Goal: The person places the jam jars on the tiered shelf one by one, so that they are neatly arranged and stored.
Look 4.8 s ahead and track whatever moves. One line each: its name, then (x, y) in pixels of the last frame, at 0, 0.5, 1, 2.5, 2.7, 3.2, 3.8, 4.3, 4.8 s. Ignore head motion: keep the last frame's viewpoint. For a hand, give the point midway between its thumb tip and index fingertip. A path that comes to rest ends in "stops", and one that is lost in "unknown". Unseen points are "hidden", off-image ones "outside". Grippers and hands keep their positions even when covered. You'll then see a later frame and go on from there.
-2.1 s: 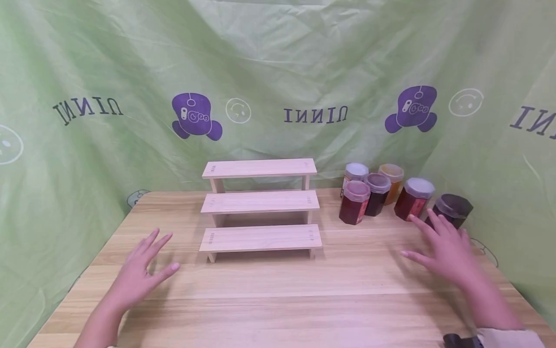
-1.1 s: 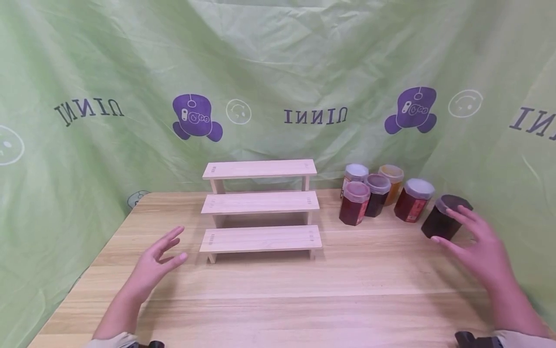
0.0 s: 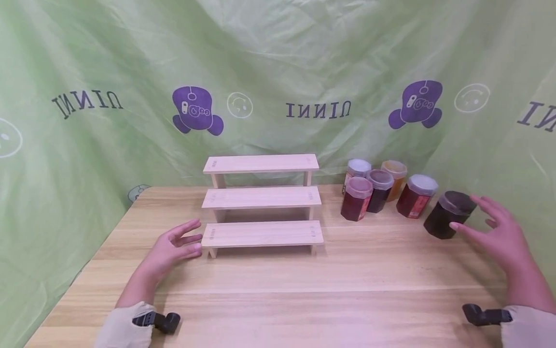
black jam jar with dark lid: (449, 215) (449, 215) (449, 215) (446, 217) (444, 218) (436, 218) (427, 215) (417, 212) (404, 212)
right hand: (470, 210) (468, 205) (462, 201) (458, 209) (456, 210) (448, 208) (439, 204) (427, 202) (410, 204)

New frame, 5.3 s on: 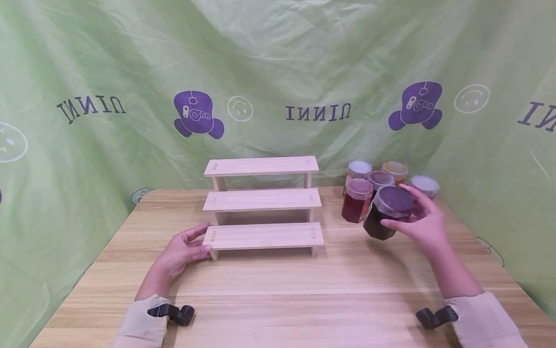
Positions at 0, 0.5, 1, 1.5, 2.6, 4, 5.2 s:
black jam jar with dark lid: (387, 213) (372, 211) (355, 207) (334, 203) (297, 188) (249, 159) (244, 151)
right hand: (396, 205) (378, 203) (359, 200) (336, 198) (297, 184) (247, 153) (243, 138)

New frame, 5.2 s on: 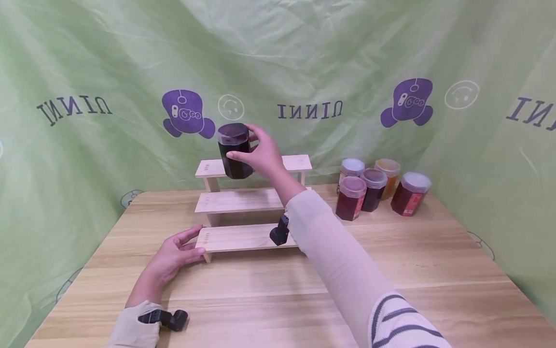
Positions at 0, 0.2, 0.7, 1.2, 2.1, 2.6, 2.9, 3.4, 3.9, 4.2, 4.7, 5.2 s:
black jam jar with dark lid: (235, 151) (233, 150) (228, 148) stops
right hand: (234, 137) (235, 138) (236, 143) (236, 144) (246, 158) (253, 169) (261, 175) (279, 183) (298, 190) (310, 193) (330, 195) (351, 192)

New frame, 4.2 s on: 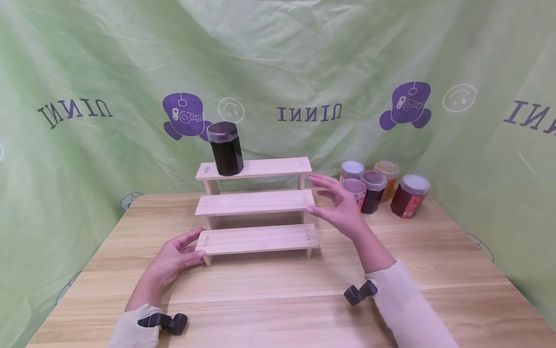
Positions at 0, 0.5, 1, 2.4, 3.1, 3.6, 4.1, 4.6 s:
red jam jar with pink lid: (354, 195) (354, 195) (354, 195) (350, 201) (344, 202) stops
right hand: (311, 195) (330, 197) (351, 194) (359, 200) (349, 195) stops

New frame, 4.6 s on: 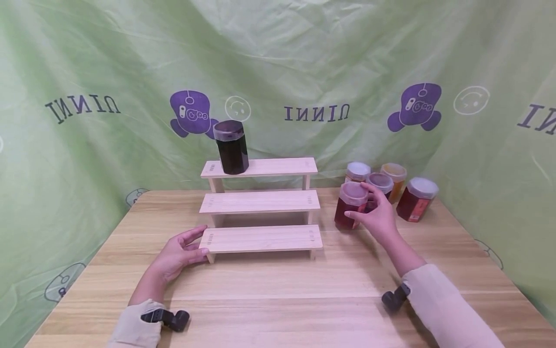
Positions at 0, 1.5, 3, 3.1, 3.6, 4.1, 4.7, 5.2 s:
red jam jar with pink lid: (351, 206) (348, 185) (324, 164) (322, 163) (313, 157) (306, 153) (301, 150) (299, 146)
right hand: (356, 198) (352, 176) (326, 154) (323, 152) (315, 144) (307, 140) (304, 137) (301, 133)

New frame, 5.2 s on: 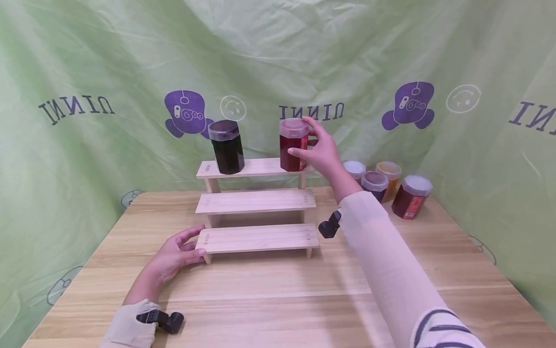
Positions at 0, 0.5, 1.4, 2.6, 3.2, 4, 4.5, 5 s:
right hand: (296, 132) (297, 131) (323, 137) (357, 155) (378, 165) (412, 175) (419, 183) (425, 187)

